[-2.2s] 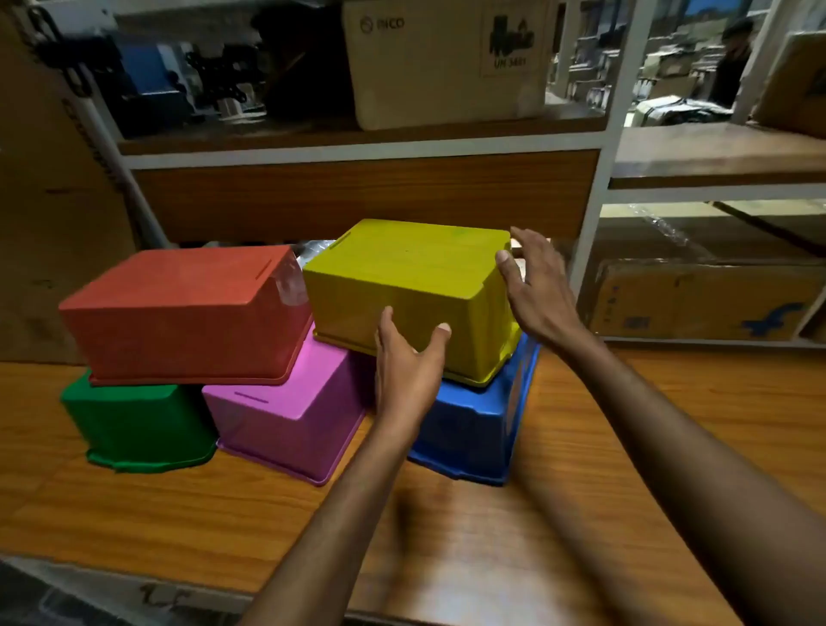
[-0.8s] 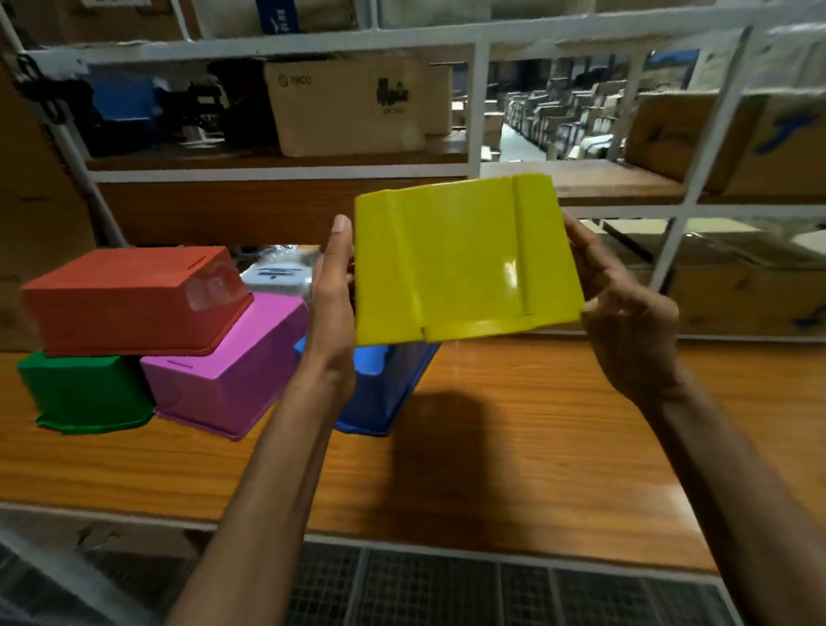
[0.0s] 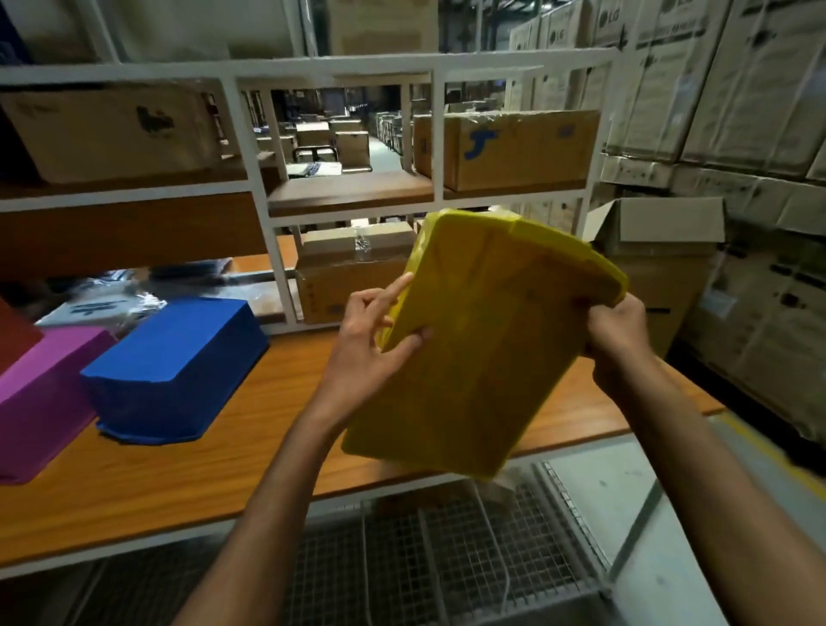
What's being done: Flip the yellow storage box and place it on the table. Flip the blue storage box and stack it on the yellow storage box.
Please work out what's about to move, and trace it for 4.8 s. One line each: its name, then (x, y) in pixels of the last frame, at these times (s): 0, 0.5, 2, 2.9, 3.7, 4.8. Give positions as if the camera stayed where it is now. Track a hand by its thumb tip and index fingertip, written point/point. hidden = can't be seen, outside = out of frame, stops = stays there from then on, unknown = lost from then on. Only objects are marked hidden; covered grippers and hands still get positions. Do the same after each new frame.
yellow storage box: (480, 338) (610, 337) (549, 324) (545, 324) (531, 307) (531, 307)
left hand: (423, 329)/(409, 270) (562, 326)/(572, 286) (537, 295)/(534, 293) (533, 299)/(526, 300) (578, 336)/(557, 325) (321, 541)/(284, 533)
right hand: (588, 310)/(574, 294) (661, 377)/(655, 354) (617, 297)/(602, 294) (613, 296)/(605, 287) (629, 320)/(621, 301) (384, 508)/(365, 477)

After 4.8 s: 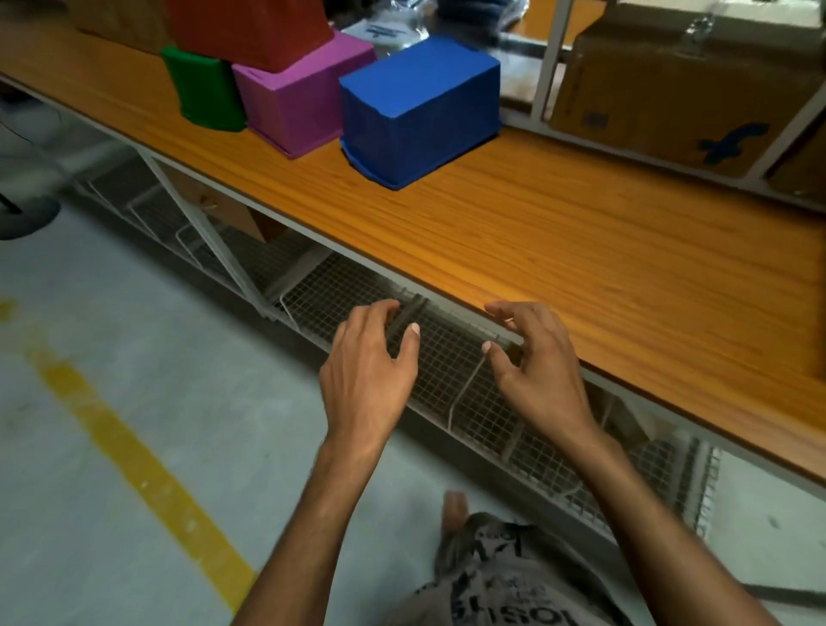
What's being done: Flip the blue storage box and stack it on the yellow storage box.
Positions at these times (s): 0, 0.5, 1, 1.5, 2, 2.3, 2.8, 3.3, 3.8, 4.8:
blue storage box: (421, 110) (421, 110) (421, 110) (418, 120) (437, 61) (450, 94) (450, 100) (433, 112) (447, 161) (608, 223)
left hand: (414, 325)/(393, 297) (334, 180)/(324, 167) (330, 134)/(325, 117) (341, 136)/(343, 101) outside (341, 53)/(342, 28) (357, 47)/(358, 26) (355, 89)/(369, 82) (369, 48)/(372, 60) (455, 159)/(485, 120)
right hand: (488, 345)/(489, 306) (390, 193)/(391, 161) (376, 163)/(402, 133) (368, 164)/(403, 136) (428, 73)/(445, 19) (474, 20)/(484, 6) (428, 103)/(436, 64) (402, 60)/(425, 21) (460, 98)/(467, 102) (578, 298)/(623, 249)

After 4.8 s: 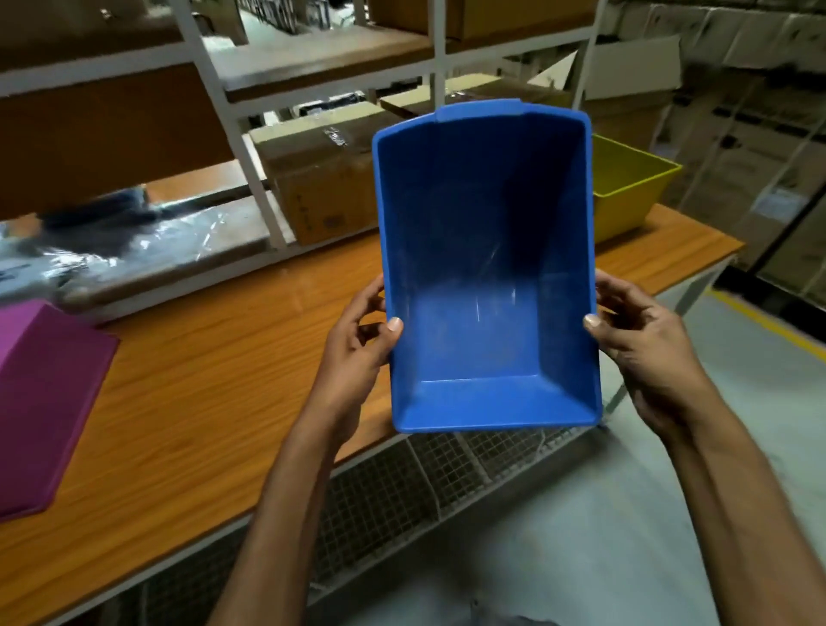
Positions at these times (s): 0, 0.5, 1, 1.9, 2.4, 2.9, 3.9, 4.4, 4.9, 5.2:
blue storage box: (490, 271) (661, 284) (669, 200) (610, 115) (602, 72) (613, 63) (621, 8) (570, 114) (557, 160) (548, 155)
left hand: (401, 317)/(390, 273) (622, 226)/(616, 224) (665, 123)/(638, 136) (647, 71)/(633, 59) (657, 28)/(612, 63) (673, 18)/(675, 17) (692, 1)/outside (618, 52)/(610, 60) (591, 99)/(580, 113) (587, 100)/(580, 110)
right hand: (582, 323)/(583, 276) outside/(796, 223) outside/(802, 132) (726, 47)/(704, 52) (716, 25)/(709, 25) (724, 12)/outside (718, 5)/outside (690, 39)/(679, 36) (660, 79)/(661, 84) (645, 81)/(645, 81)

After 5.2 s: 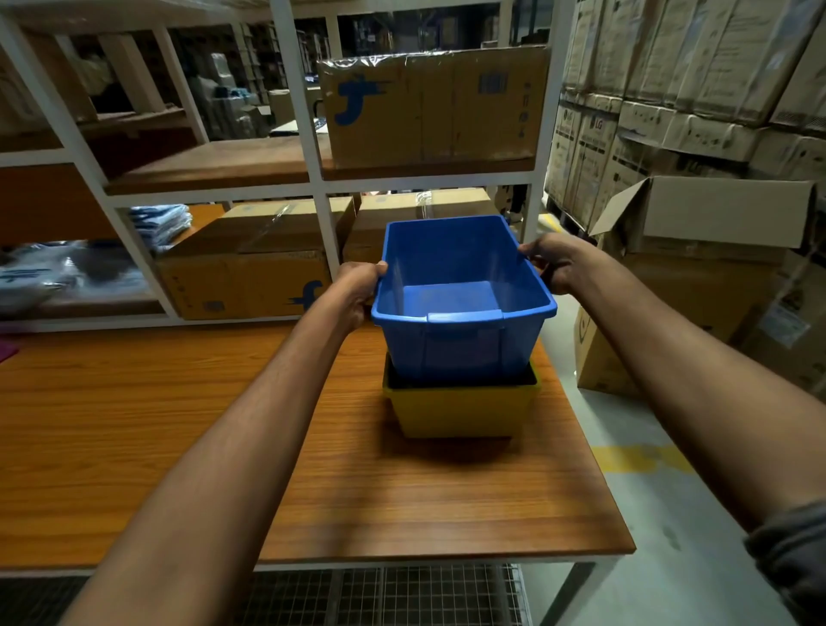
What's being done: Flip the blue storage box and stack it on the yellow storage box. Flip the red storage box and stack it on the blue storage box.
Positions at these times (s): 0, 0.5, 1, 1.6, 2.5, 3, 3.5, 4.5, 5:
blue storage box: (458, 299) (456, 318) (455, 319) (438, 297) stops
left hand: (388, 266)/(392, 274) (393, 302)/(396, 304) (390, 317)/(390, 312) (392, 395)/(380, 366) outside outside outside outside outside
right hand: (520, 255)/(513, 256) (510, 288)/(508, 292) (523, 306)/(521, 290) (503, 370)/(504, 345) outside outside outside outside outside

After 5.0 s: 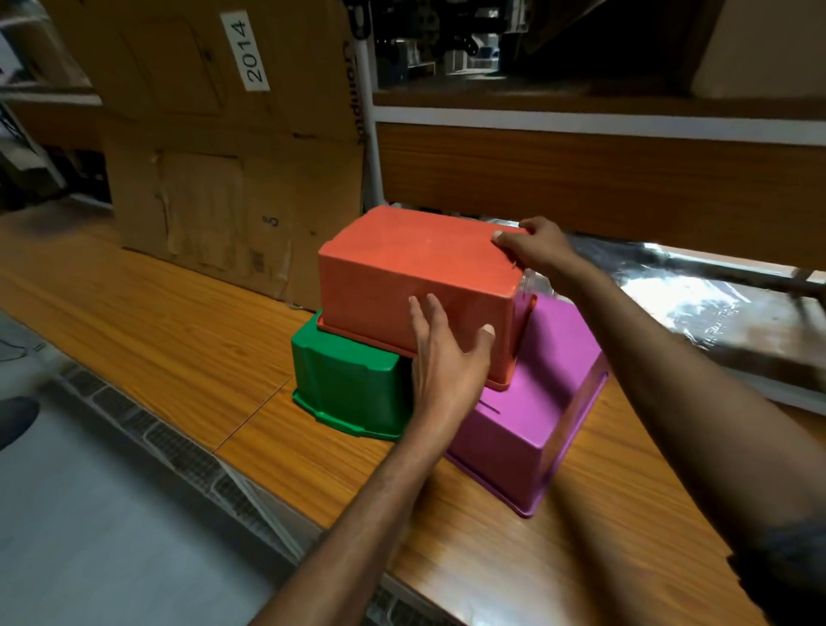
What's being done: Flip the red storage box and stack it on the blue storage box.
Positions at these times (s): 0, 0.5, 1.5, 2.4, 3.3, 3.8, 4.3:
red storage box: (426, 287) (460, 236) (503, 198) (393, 257) (547, 373) outside hidden
left hand: (487, 325)/(428, 291) (393, 216)/(370, 196) (388, 256)/(376, 212) (305, 287)/(306, 283) (430, 327)/(452, 304) (791, 481)/(783, 454) unknown
right hand: (494, 238)/(509, 239) (538, 208)/(525, 151) (653, 203)/(652, 150) (449, 312)/(466, 230) (677, 412)/(647, 346) unknown

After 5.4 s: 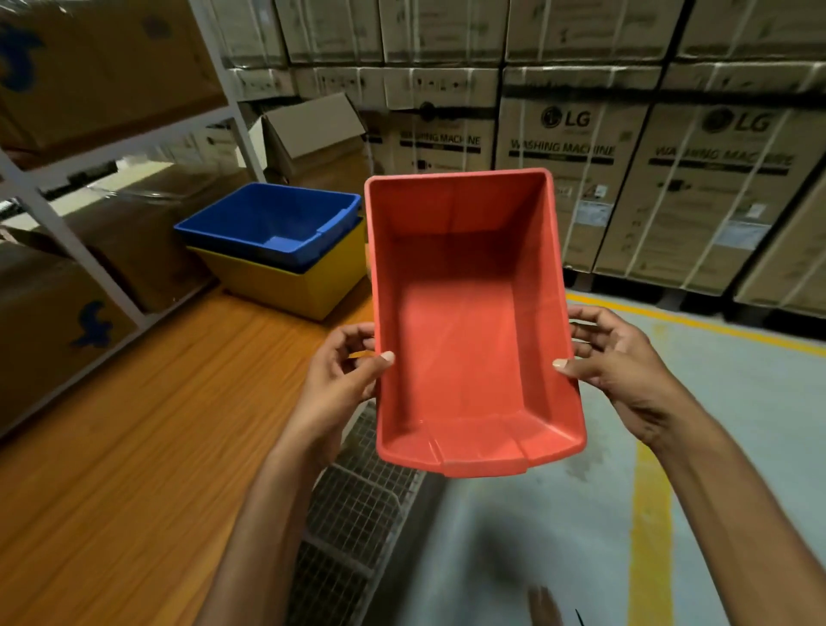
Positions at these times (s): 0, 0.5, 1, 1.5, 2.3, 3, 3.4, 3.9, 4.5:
red storage box: (472, 323) (489, 217) (377, 125) (273, 100) (270, 176) (287, 200) (286, 171) (279, 106) (281, 92)
left hand: (388, 357)/(383, 331) (425, 231)/(420, 212) (324, 160)/(311, 139) (228, 122)/(206, 112) (230, 195)/(223, 191) (253, 215)/(243, 219) (231, 158)/(222, 166) (211, 89)/(205, 119) (254, 92)/(243, 96)
right hand: (559, 373)/(556, 319) (554, 220)/(543, 183) (430, 137)/(421, 97) (325, 117)/(310, 88) (309, 167)/(287, 154) (316, 183)/(306, 181) (312, 148)/(303, 148) (306, 106)/(302, 92) (318, 99)/(313, 67)

